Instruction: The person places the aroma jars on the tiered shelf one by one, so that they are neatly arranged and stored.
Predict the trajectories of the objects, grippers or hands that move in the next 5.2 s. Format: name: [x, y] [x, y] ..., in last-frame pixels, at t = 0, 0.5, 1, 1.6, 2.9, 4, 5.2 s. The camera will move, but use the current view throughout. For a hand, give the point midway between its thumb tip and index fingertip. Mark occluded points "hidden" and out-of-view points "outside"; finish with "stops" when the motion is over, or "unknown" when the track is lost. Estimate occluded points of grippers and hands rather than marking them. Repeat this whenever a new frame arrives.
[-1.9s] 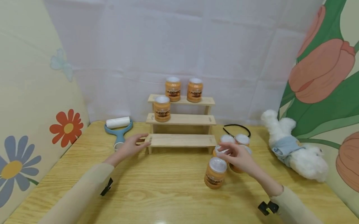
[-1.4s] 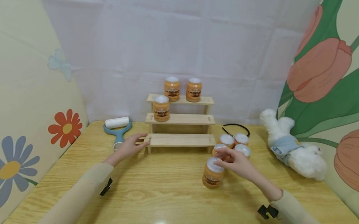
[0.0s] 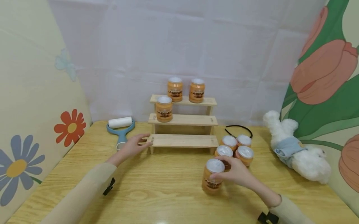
orange aroma jar with white lid: [213, 175] [214, 161] [210, 137] [202, 118] [188, 113] [185, 111] [185, 110]
right hand: [201, 165] [201, 151] [198, 126] [189, 108] [177, 104] [176, 101] [196, 119]

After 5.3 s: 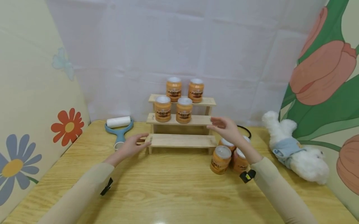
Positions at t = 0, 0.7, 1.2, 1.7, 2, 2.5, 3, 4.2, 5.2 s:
orange aroma jar with white lid: [220, 160] [219, 161] [218, 161] [218, 162] [218, 162] [216, 162] [217, 159] [210, 120] [203, 114]
right hand: [197, 122] [206, 143] [203, 148] [206, 150] [205, 153] [204, 154] [205, 149] [200, 110] [193, 105]

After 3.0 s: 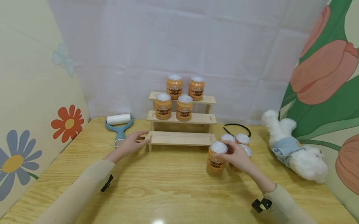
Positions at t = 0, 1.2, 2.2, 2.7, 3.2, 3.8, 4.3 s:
orange aroma jar with white lid: [217, 157] [211, 118] [203, 113] [203, 111] stops
right hand: [205, 147] [200, 108] [193, 104] [192, 102] [192, 102] [196, 106] [209, 118]

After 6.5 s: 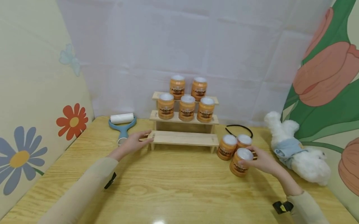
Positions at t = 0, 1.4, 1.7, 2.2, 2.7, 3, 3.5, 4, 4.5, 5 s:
orange aroma jar with white lid: [241, 162] [226, 143] [216, 139] [205, 138] [198, 137] [192, 135] [186, 135] [176, 131] [169, 130] [165, 130]
right hand: [229, 154] [213, 134] [205, 129] [194, 129] [187, 127] [181, 126] [174, 125] [165, 121] [157, 122] [154, 122]

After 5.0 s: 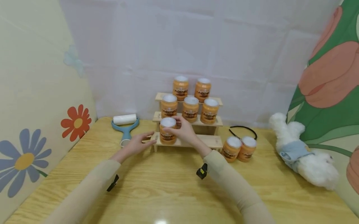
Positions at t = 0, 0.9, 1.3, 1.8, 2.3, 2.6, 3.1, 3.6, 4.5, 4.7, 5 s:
orange aroma jar with white lid: [231, 149] [231, 149] [231, 149] [231, 149] [231, 149] [232, 150] [232, 152] [231, 157] [221, 160] [218, 160] [213, 151]
right hand: [157, 123] [158, 121] [172, 122] [197, 125] [214, 134] [216, 137] [217, 140] [215, 145] [208, 149] [205, 148] [201, 141]

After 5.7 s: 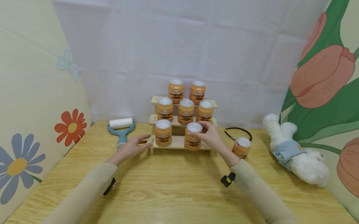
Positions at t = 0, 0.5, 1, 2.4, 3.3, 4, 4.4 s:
orange aroma jar with white lid: [193, 136] [188, 137] [186, 134] stops
right hand: [182, 127] [176, 128] [175, 126] [197, 128] [228, 135] [225, 139] [226, 141]

